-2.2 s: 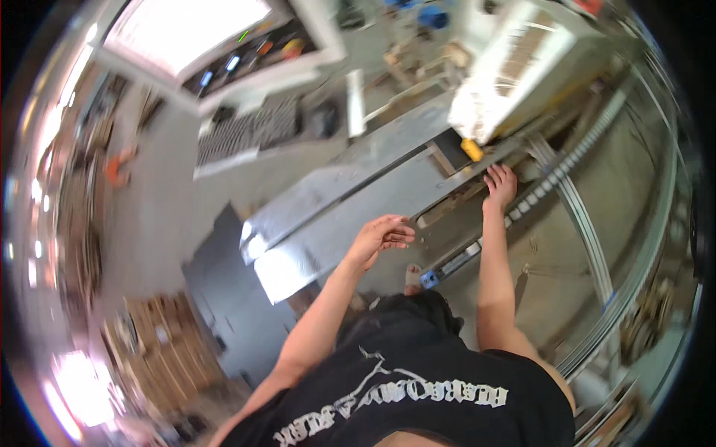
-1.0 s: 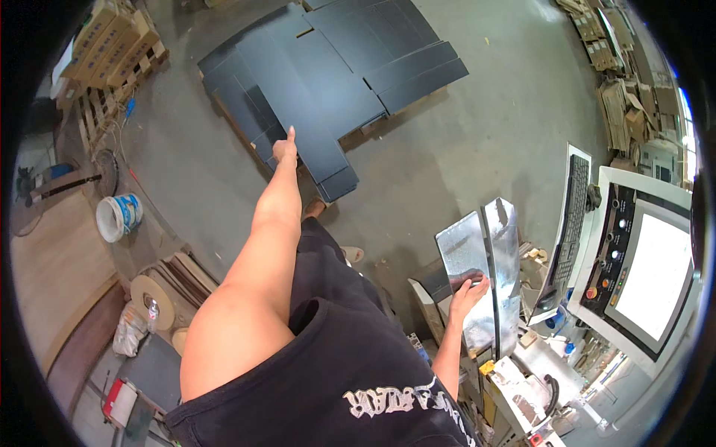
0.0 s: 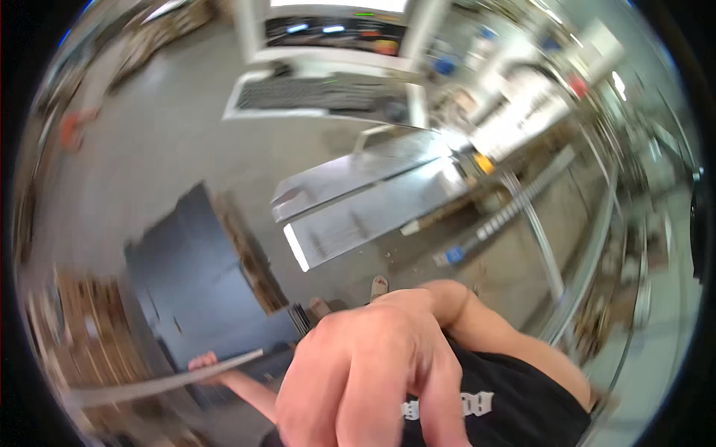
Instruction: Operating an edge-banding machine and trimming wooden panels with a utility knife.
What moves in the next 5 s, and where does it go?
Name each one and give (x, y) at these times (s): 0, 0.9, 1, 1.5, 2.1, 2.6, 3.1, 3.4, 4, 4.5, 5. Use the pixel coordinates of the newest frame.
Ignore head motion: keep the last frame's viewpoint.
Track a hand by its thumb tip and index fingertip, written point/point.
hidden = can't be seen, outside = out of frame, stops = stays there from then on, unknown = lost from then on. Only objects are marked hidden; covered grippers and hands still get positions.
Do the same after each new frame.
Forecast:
long narrow dark wooden panel: (173, 379) (382, 277) (405, 276) (402, 269) (390, 226) (385, 214) (391, 210) (412, 201) (438, 187) (466, 180) (476, 175)
left hand: (190, 345)/(202, 343) (289, 216)/(287, 230) (311, 232)/(322, 248) (237, 274)/(238, 267) (292, 276)/(280, 268) (287, 257)/(279, 252) (286, 254)/(285, 254) (302, 246)/(302, 248) (329, 228)/(328, 231) (390, 196)/(387, 205) (440, 175)/(435, 177)
right hand: (389, 443)/outside (431, 306)/(437, 265) (444, 310)/(442, 281) (464, 254)/(456, 252) (402, 247)/(410, 233) (389, 233)/(396, 218) (392, 233)/(397, 218) (411, 224)/(413, 212) (433, 212)/(434, 205) (482, 187)/(474, 186) (498, 171)/(493, 171)

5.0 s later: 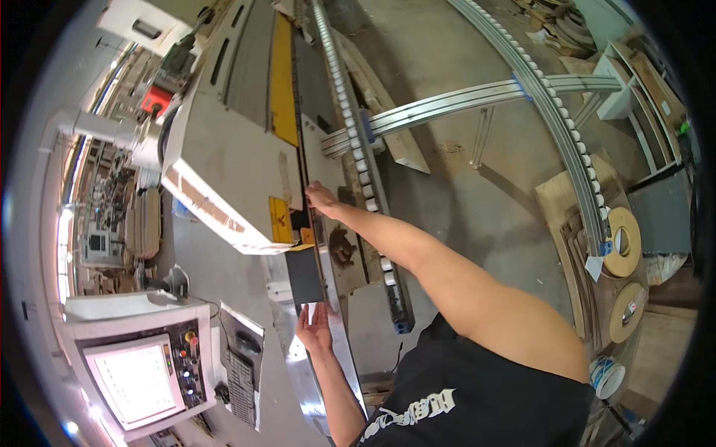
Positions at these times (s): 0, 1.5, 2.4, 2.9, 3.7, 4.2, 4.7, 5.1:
long narrow dark wooden panel: hidden hidden hidden outside (453, 444) outside outside outside
left hand: (302, 310)/(307, 302) outside/(532, 405) outside outside (443, 431)/(449, 419) outside outside outside
right hand: (309, 186)/(309, 187) (437, 267)/(434, 266) (352, 374)/(350, 377) (378, 418)/(370, 419) (384, 396)/(347, 398) (374, 419)/(357, 415) outside (363, 365)/(346, 376)

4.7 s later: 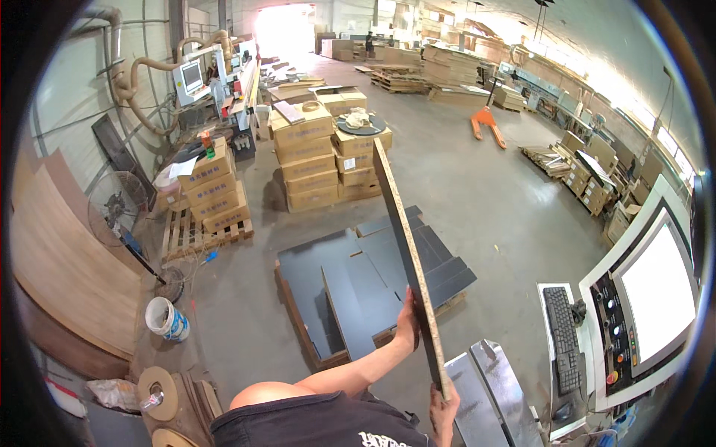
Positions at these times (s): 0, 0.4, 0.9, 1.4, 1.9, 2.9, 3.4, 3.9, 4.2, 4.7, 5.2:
long narrow dark wooden panel: (412, 268) (422, 350) (452, 383) (466, 402) (478, 401) (488, 414) (496, 428) outside outside outside outside
left hand: (406, 288)/(422, 303) (363, 271)/(363, 268) (398, 321)/(399, 315) (424, 343)/(424, 337) (420, 337)/(420, 333) (433, 329)/(430, 331) (444, 342)/(439, 344) (468, 391)/(462, 391) (483, 417)/(475, 413) outside outside
right hand: (432, 388)/(439, 377) (459, 446)/(473, 429) outside outside outside (457, 426)/(474, 426) (468, 434)/(480, 433) outside outside outside outside

